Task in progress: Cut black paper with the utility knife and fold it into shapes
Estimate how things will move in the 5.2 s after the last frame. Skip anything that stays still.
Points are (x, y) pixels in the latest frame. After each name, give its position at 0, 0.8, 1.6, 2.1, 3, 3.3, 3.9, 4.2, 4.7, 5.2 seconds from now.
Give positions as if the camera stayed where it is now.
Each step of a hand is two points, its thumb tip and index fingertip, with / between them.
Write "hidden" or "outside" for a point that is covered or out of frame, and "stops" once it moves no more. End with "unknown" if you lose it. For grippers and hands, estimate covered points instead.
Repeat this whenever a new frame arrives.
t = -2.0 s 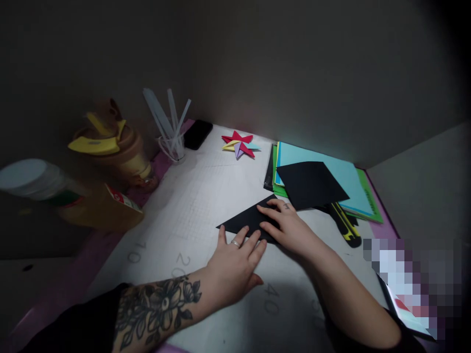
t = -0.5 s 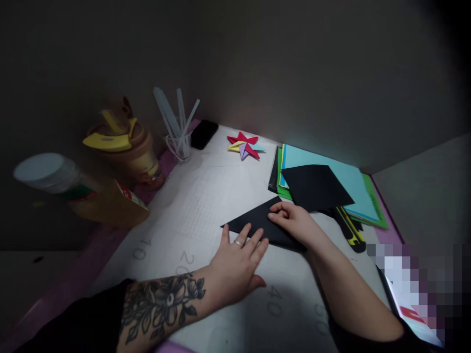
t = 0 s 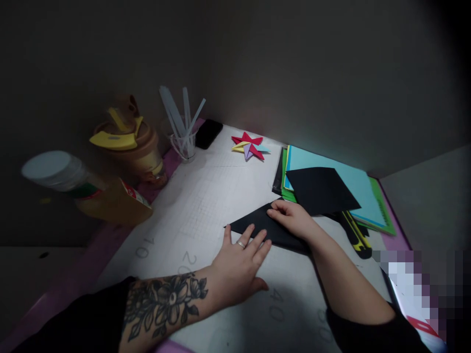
folded black paper sheet: (265, 225) (265, 225) (279, 264) (284, 269) (386, 182) (378, 205) (327, 157) (326, 160) (323, 162) (319, 159)
left hand: (271, 286)/(271, 242) (250, 232)/(252, 216) (269, 247)/(261, 238) (274, 248)/(274, 243) (361, 201)/(338, 207) (358, 212)/(334, 216) (316, 169)/(297, 177) (314, 166)/(290, 175) (309, 167)/(290, 175) (300, 163)/(284, 172)
right hand: (268, 211)/(279, 217) (271, 215)/(279, 218) (280, 250)/(287, 240) (282, 253)/(290, 243) (378, 200)/(384, 185) (420, 193)/(421, 186) (336, 214)/(324, 197) (338, 210)/(322, 215) (336, 211)/(326, 224) (341, 221)/(330, 229)

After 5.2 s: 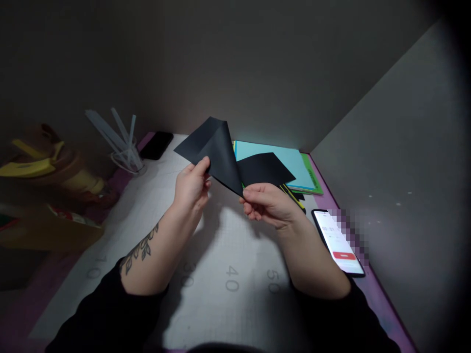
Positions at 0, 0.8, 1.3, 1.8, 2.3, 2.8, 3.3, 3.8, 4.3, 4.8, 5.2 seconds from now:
folded black paper sheet: (213, 151) (196, 135) (206, 142) (207, 146) (205, 146) (204, 143) (203, 144) (204, 143) stops
left hand: (212, 156)/(204, 166) (198, 147)/(189, 157) (206, 153)/(198, 163) (207, 154)/(199, 164) (205, 153)/(198, 163) (204, 152)/(197, 162) (203, 152)/(196, 162) (205, 151)/(197, 162) (205, 149)/(197, 161) (206, 150)/(200, 159) (204, 153)/(203, 156)
right hand: (240, 193)/(241, 202) (246, 186)/(252, 195) (238, 192)/(243, 199) (235, 193)/(243, 201) (235, 192)/(237, 202) (233, 193)/(237, 203) (235, 193)/(242, 201) (239, 197)/(244, 201) stops

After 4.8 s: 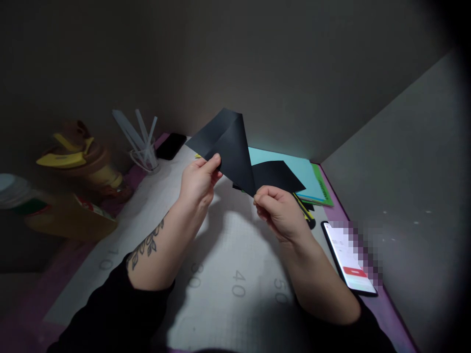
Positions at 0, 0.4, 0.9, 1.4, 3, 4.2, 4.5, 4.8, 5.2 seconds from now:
folded black paper sheet: (227, 146) (227, 147) (227, 145) (227, 145) (229, 157) (235, 159) (235, 158) (241, 155) (241, 149)
right hand: (256, 201)/(258, 205) (256, 200)/(259, 204) (257, 201)/(259, 205) (257, 201)/(259, 205) (256, 203)/(259, 206) (246, 192)/(246, 205) (245, 193)/(245, 207) (247, 191)/(249, 205) (247, 191)/(249, 205)

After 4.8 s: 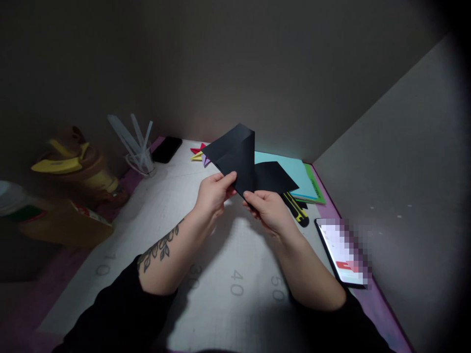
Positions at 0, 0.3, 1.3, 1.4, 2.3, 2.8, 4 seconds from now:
folded black paper sheet: (235, 157) (235, 152) (236, 156) (236, 154) (231, 157) (226, 154) (245, 149)
left hand: (240, 173)/(235, 179) (238, 173)/(234, 175) (238, 172)/(235, 178) (237, 171)/(234, 177) (234, 170)/(231, 174) (230, 166)/(226, 171) (243, 171)/(242, 173)
right hand: (242, 191)/(245, 205) (242, 192)/(244, 205) (243, 193)/(246, 207) (242, 193)/(246, 207) (244, 193)/(244, 204) (245, 199)/(246, 204) (257, 188)/(255, 175)

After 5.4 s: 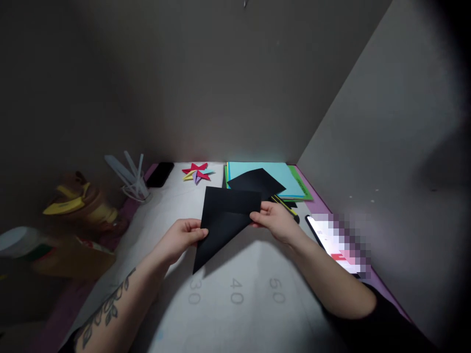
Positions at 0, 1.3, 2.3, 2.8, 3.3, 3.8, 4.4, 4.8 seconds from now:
folded black paper sheet: (223, 218) (235, 249) (228, 251) (218, 234) (229, 231) (223, 254) (233, 263) (240, 272)
right hand: (249, 213)/(248, 212) (258, 246)/(249, 240) (257, 245)/(250, 253) (263, 245)/(269, 260) (255, 222)/(259, 232) (244, 243)/(242, 234) (248, 232)/(248, 234) (254, 234)/(252, 231)

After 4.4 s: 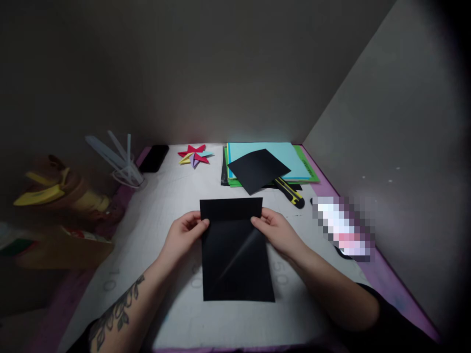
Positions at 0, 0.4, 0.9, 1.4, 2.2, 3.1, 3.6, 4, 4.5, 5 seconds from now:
folded black paper sheet: (235, 249) (242, 258) (250, 274) (236, 249) (212, 226) (221, 212) (217, 215) stops
left hand: (212, 221)/(211, 220) (210, 226)/(213, 224) (206, 235)/(212, 231) (218, 226)/(213, 227) (214, 200)/(221, 188) (208, 229)/(201, 233) (195, 228)/(195, 218) (221, 257)/(213, 232) (216, 256)/(216, 237) (217, 258)/(217, 237)
right hand: (250, 218)/(250, 219) (257, 220)/(255, 217) (262, 217)/(259, 223) (252, 220)/(253, 211) (232, 235)/(232, 230) (245, 209)/(250, 191) (218, 252)/(213, 225) (220, 251)/(213, 226) (222, 248)/(211, 227) (222, 245)/(210, 226)

